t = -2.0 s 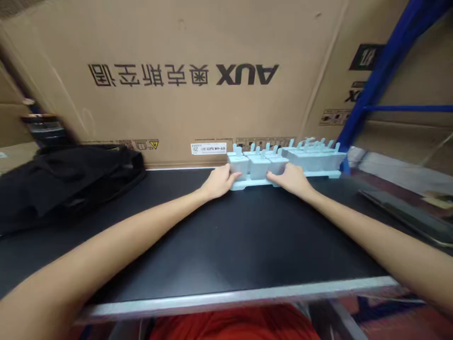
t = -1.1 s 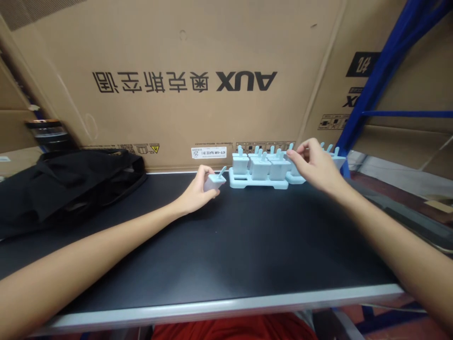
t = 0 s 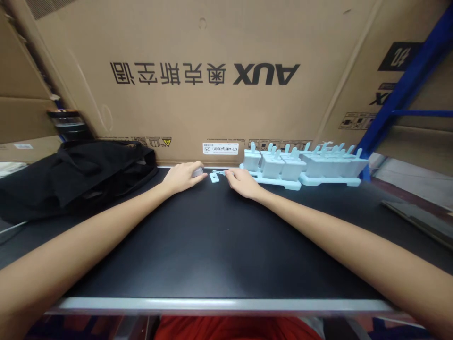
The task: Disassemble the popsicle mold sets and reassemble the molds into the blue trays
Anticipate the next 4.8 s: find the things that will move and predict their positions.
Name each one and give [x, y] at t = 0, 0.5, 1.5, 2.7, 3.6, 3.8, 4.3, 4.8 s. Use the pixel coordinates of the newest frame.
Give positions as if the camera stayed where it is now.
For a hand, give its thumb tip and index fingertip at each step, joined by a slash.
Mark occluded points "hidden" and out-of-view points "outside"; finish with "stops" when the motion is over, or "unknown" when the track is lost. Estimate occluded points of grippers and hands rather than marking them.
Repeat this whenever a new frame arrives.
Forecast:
translucent popsicle mold cup: [198, 173] [206, 179] [203, 175] [199, 171] [195, 168] [184, 171] stops
blue popsicle stick: [222, 173] [226, 167] [226, 150] hidden hidden hidden hidden hidden
left hand: [206, 174]/[203, 169] [211, 183]/[207, 179] [203, 178]/[206, 174] [202, 170]/[200, 161] [202, 164]/[197, 165] [238, 161]/[230, 159] [261, 168]/[253, 168] [260, 167]/[254, 168]
right hand: [226, 171]/[232, 183] [231, 173]/[231, 176] [228, 177]/[224, 160] [255, 186]/[251, 177] [260, 178]/[262, 179] [287, 156]/[288, 158] [281, 164]/[285, 161] [279, 165]/[285, 163]

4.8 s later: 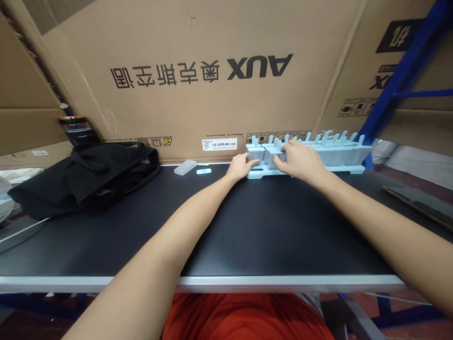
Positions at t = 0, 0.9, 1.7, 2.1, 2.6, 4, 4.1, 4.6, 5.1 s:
translucent popsicle mold cup: [255, 156] [255, 156] [235, 151] [209, 182] [206, 181] [206, 178] [204, 175] [195, 175] [195, 175]
blue popsicle stick with lid: [255, 142] [254, 141] [240, 138] [221, 178] [227, 178] [208, 166] stops
left hand: [258, 160]/[252, 161] [259, 160]/[249, 163] [239, 155]/[235, 153] [218, 192]/[215, 175] [216, 186]/[212, 175] [209, 180]/[214, 171] [210, 177]/[212, 165] [259, 147]/[252, 145] [257, 147]/[252, 144]
right hand: [276, 156]/[282, 154] [275, 157]/[282, 154] [277, 156]/[281, 153] [240, 171]/[238, 168] [237, 179]/[241, 181] [231, 195]/[224, 194] [232, 192]/[227, 190] [256, 176]/[256, 176] [257, 176]/[257, 175]

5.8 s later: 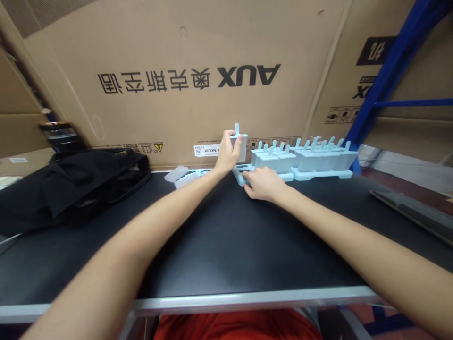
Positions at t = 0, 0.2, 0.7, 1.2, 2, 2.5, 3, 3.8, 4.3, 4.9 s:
translucent popsicle mold cup: [239, 148] [217, 180] [212, 194] [226, 203] [208, 181] [201, 183] [194, 185] stops
translucent popsicle mold cup: hidden hidden hidden hidden hidden [263, 165] [264, 163] [266, 161] [264, 160] [229, 179]
blue popsicle stick with lid: [237, 131] [223, 163] [222, 188] [230, 201] [225, 176] hidden hidden [205, 175] stops
blue popsicle stick with lid: hidden hidden hidden hidden hidden hidden hidden [263, 148] [262, 144] [236, 167]
left hand: [239, 138]/[236, 136] [222, 171]/[220, 164] [217, 197]/[220, 181] [232, 210]/[227, 197] [210, 184]/[210, 173] [227, 178]/[228, 173] [222, 178]/[222, 176] [270, 167]/[260, 169] [268, 159]/[257, 163] [235, 180]/[231, 175]
right hand: [246, 185]/[247, 181] [246, 178]/[247, 177] [229, 182]/[230, 183] [224, 185]/[218, 184] [229, 183]/[229, 180] [230, 191]/[225, 189] [258, 170]/[259, 174] [265, 186]/[271, 189] [265, 185]/[280, 188] [260, 171]/[265, 176]

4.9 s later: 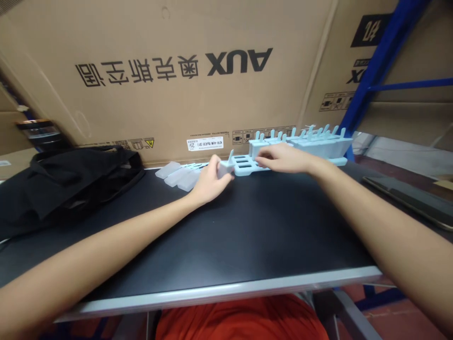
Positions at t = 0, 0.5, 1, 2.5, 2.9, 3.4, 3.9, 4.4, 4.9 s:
translucent popsicle mold cup: [224, 171] [218, 191] [214, 201] [212, 192] [212, 187] [203, 176] stops
blue popsicle stick with lid: [230, 159] [228, 190] [243, 185] [227, 167] [221, 174] [206, 165] [206, 165] [206, 165] hidden
left hand: [230, 172]/[226, 167] [232, 196]/[222, 184] [224, 208]/[218, 194] [215, 200]/[212, 191] [214, 198]/[220, 187] [209, 189]/[214, 181] [181, 167]/[174, 161] [179, 169]/[175, 166] [220, 165]/[217, 162]
right hand: [256, 162]/[260, 167] [234, 199]/[231, 190] [250, 193]/[264, 209] [231, 171]/[229, 169] [225, 176]/[223, 174] [247, 158]/[241, 155] [263, 165]/[260, 165] [276, 145]/[293, 140] [266, 156]/[284, 155]

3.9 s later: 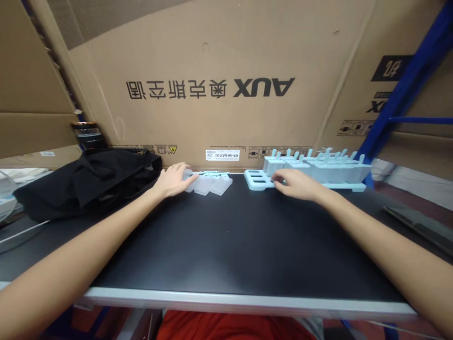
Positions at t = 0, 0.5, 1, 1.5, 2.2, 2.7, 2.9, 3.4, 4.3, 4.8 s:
translucent popsicle mold cup: [273, 167] [273, 167] [273, 167] [273, 167] [273, 174] [256, 191] [252, 194] [255, 195] [257, 189] [237, 183]
blue popsicle stick with lid: [273, 155] [273, 155] [273, 155] [273, 155] [266, 166] [243, 181] [232, 176] [220, 163] [220, 175] [220, 175]
left hand: [199, 175]/[192, 168] [196, 176]/[192, 173] [237, 177]/[233, 174] [267, 185]/[266, 181] [258, 176]/[264, 170] [256, 188]/[247, 197] [238, 175]/[234, 180] [223, 158]/[214, 167] [213, 168]/[217, 167] [226, 197]/[223, 198]
right hand: [277, 182]/[274, 182] [292, 164]/[308, 161] [281, 173]/[298, 175] [280, 172]/[294, 180] [265, 183]/[272, 174] [243, 199]/[256, 189] [242, 202]/[255, 195] [243, 204]/[256, 197] [248, 181]/[258, 180] [241, 170]/[244, 174]

